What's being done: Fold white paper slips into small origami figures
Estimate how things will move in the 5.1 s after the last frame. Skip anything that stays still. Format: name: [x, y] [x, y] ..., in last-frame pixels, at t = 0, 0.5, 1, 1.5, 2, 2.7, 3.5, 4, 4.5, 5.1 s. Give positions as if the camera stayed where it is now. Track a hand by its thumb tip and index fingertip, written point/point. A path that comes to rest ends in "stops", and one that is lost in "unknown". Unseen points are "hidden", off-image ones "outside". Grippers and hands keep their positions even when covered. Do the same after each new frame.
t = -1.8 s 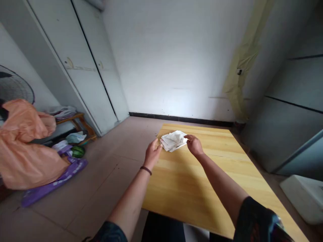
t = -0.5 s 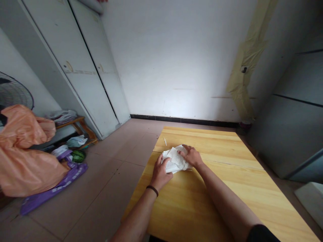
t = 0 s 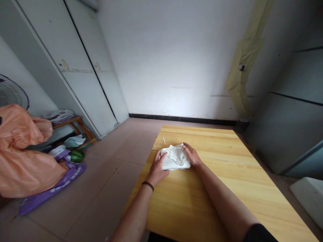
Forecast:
single creased white paper slip: [176, 155] [175, 158] [178, 152] [196, 174] [199, 181] [203, 191] [201, 190] [203, 196] [210, 204] [211, 215]
left hand: [167, 171]/[167, 153] [162, 172]/[165, 153] [163, 173]/[167, 155] [188, 175]/[182, 157] unknown
right hand: [183, 146]/[182, 143] [180, 160]/[183, 159] [186, 153]/[188, 155] [202, 167]/[205, 169] [219, 177]/[214, 176] [204, 228]/[198, 200] [201, 217]/[198, 190] [213, 216]/[210, 191] [222, 233]/[215, 209] outside/[218, 234]

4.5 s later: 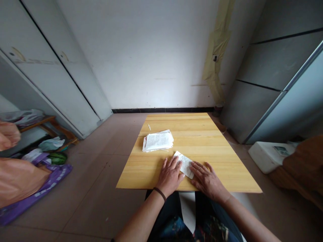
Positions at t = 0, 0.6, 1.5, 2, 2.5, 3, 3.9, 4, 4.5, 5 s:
single creased white paper slip: [185, 165] [185, 171] [186, 174] [184, 169] [184, 168] stops
left hand: [183, 174]/[183, 162] [177, 175]/[182, 168] [175, 182]/[183, 177] [179, 174]/[181, 178] [177, 173]/[178, 177] [175, 172]/[179, 164] [178, 178]/[183, 172] [178, 178]/[182, 172] [179, 179]/[183, 173] [185, 184]/[185, 173]
right hand: [192, 180]/[189, 168] [194, 191]/[189, 181] [196, 179]/[193, 179] [193, 168]/[193, 171] [191, 169]/[192, 172] [192, 165]/[191, 166] [191, 164]/[191, 165] [191, 164]/[192, 165] [191, 163]/[191, 164] [191, 161]/[190, 160]

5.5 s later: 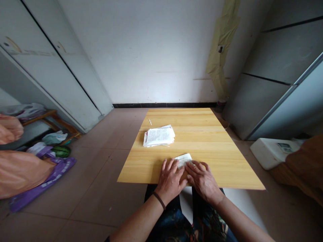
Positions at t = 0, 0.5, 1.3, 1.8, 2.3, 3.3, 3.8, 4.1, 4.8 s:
single creased white paper slip: [184, 161] [184, 162] [182, 163] [184, 164] [185, 170] stops
left hand: [185, 179]/[185, 168] [187, 184]/[185, 169] [189, 186]/[186, 169] [191, 184]/[189, 173] [184, 186]/[187, 174] [176, 171]/[180, 170] [176, 173]/[183, 168] [176, 175]/[181, 168] [177, 171]/[178, 174]
right hand: [188, 175]/[184, 167] [195, 169]/[191, 161] [184, 176]/[182, 159] [188, 182]/[184, 169] [192, 186]/[187, 176] [192, 166]/[189, 166] [191, 164]/[188, 164] [190, 169]/[188, 170] [190, 165]/[189, 169]

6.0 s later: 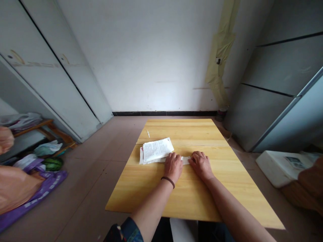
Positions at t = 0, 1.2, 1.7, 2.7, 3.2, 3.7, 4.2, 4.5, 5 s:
single creased white paper slip: [185, 161] [187, 160] [187, 159] [183, 154] stops
left hand: [181, 160]/[181, 162] [181, 160]/[182, 163] [183, 162]/[185, 166] [184, 165]/[187, 161] [186, 165]/[185, 158] [186, 165]/[186, 157] [185, 165]/[186, 156] [182, 167]/[186, 157] [164, 157]/[166, 144]
right hand: [191, 159]/[192, 161] [192, 158]/[192, 159] [192, 157]/[192, 159] [186, 165]/[184, 156] [190, 165]/[187, 157] stops

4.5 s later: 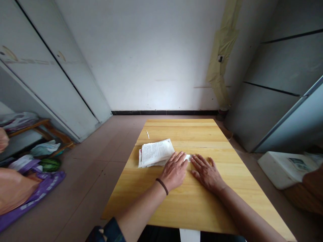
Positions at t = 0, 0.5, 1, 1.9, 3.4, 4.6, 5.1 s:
stack of white printed paper slips: [156, 153] [156, 150] [150, 152] stops
single creased white paper slip: [188, 158] [186, 157] [180, 155] [183, 156] stops
left hand: [183, 171]/[188, 160] [164, 160]/[166, 146] [176, 155]/[178, 145] [178, 159]/[183, 154] [180, 163]/[181, 165] [177, 161]/[178, 163] [178, 160]/[178, 163]
right hand: [192, 171]/[190, 159] [191, 170]/[188, 158] [185, 166]/[182, 155] [190, 159]/[188, 156] [189, 163]/[187, 162] [189, 160]/[187, 161] [189, 160]/[187, 161]

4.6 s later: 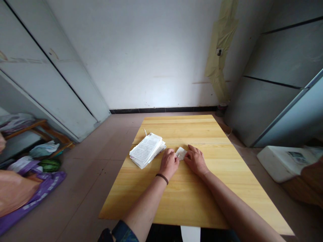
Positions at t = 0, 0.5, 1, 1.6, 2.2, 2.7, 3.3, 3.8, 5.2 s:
left hand: [175, 158]/[177, 160] [176, 157]/[176, 160] [176, 157]/[176, 159] [175, 155]/[175, 157] [181, 171]/[185, 161] [182, 171]/[185, 163] [178, 168]/[183, 164] [176, 167]/[180, 166] [176, 163]/[180, 166]
right hand: [187, 157]/[185, 158] [187, 157]/[186, 158] [187, 158]/[184, 157] [185, 159]/[182, 158] [185, 159]/[181, 157] [184, 162]/[181, 158] [192, 164]/[185, 159] [187, 167]/[184, 164] [185, 164]/[183, 163]

